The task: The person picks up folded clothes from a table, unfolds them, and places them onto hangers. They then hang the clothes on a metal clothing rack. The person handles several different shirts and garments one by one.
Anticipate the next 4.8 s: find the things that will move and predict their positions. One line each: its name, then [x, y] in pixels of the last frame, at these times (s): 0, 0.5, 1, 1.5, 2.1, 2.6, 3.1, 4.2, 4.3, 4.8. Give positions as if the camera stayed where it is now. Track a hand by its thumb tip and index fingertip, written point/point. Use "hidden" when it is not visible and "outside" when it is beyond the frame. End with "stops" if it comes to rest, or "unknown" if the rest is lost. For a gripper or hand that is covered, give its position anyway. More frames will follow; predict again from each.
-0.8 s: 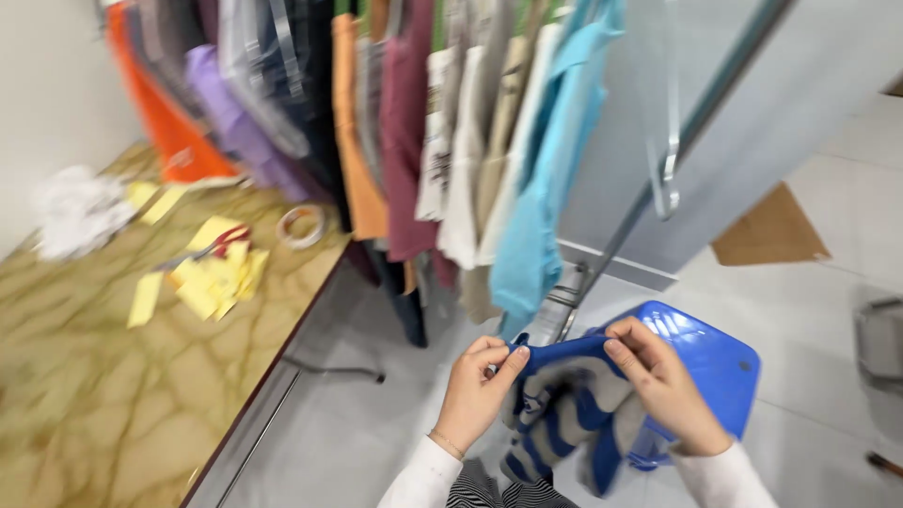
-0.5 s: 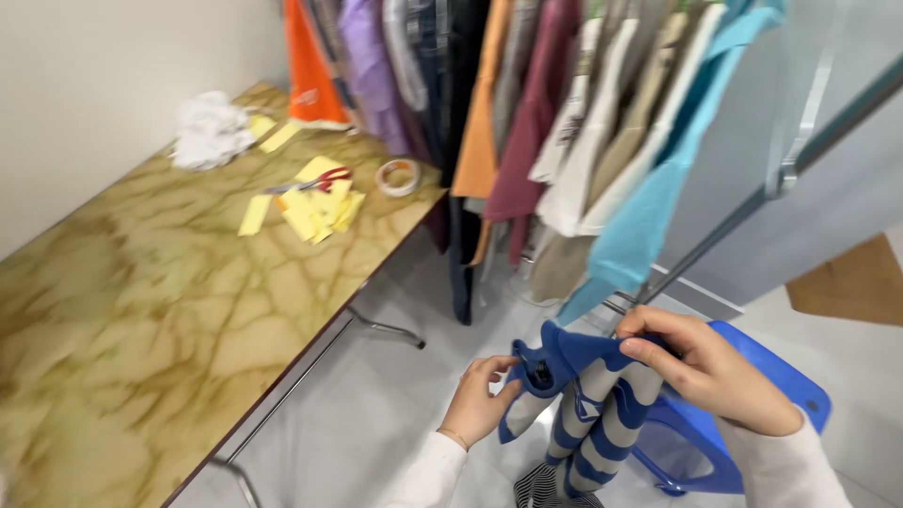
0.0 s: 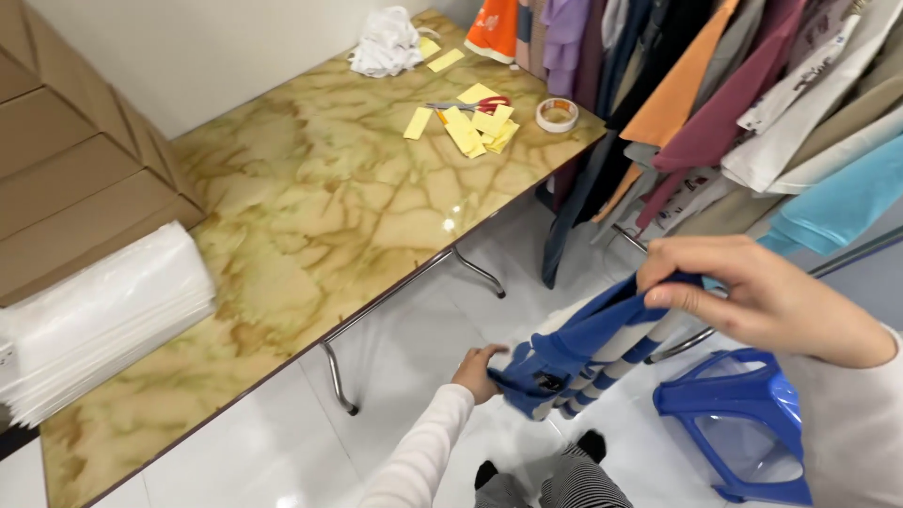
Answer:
blue and white striped T-shirt: [586, 356] [530, 352] [477, 367] [433, 388] [427, 327] [367, 204] [377, 228] [387, 253] [397, 256] [373, 243]
left hand: [504, 391]/[507, 351] [528, 461]/[512, 433] [277, 399]/[260, 393] outside/[145, 458] [123, 407]/[114, 406] [162, 226]/[151, 238] [249, 258]/[251, 279] [142, 349]/[117, 373] [148, 357]/[141, 389] [218, 328]/[213, 359]
right hand: [648, 295]/[652, 311] [561, 235]/[562, 250] [615, 286]/[586, 267] [665, 246]/[649, 214] [639, 167]/[627, 170] [481, 66]/[472, 59] [439, 135]/[456, 140] [474, 119]/[478, 101] [450, 144]/[451, 131] [393, 200]/[387, 187]

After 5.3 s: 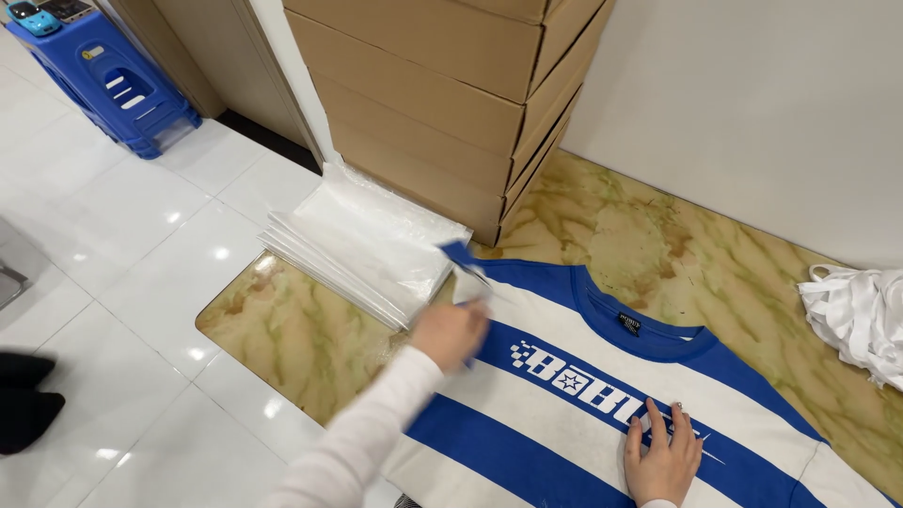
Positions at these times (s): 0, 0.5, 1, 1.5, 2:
blue and white striped T-shirt: [557, 437] [604, 469] [630, 490] [570, 490] [574, 472]
left hand: [485, 317]/[481, 314] [524, 358]/[523, 324] [505, 317]/[504, 279] [521, 407]/[528, 363] [600, 445]/[610, 421]
right hand: [636, 424]/[649, 403] [572, 405]/[582, 370] [558, 402]/[589, 370] outside outside

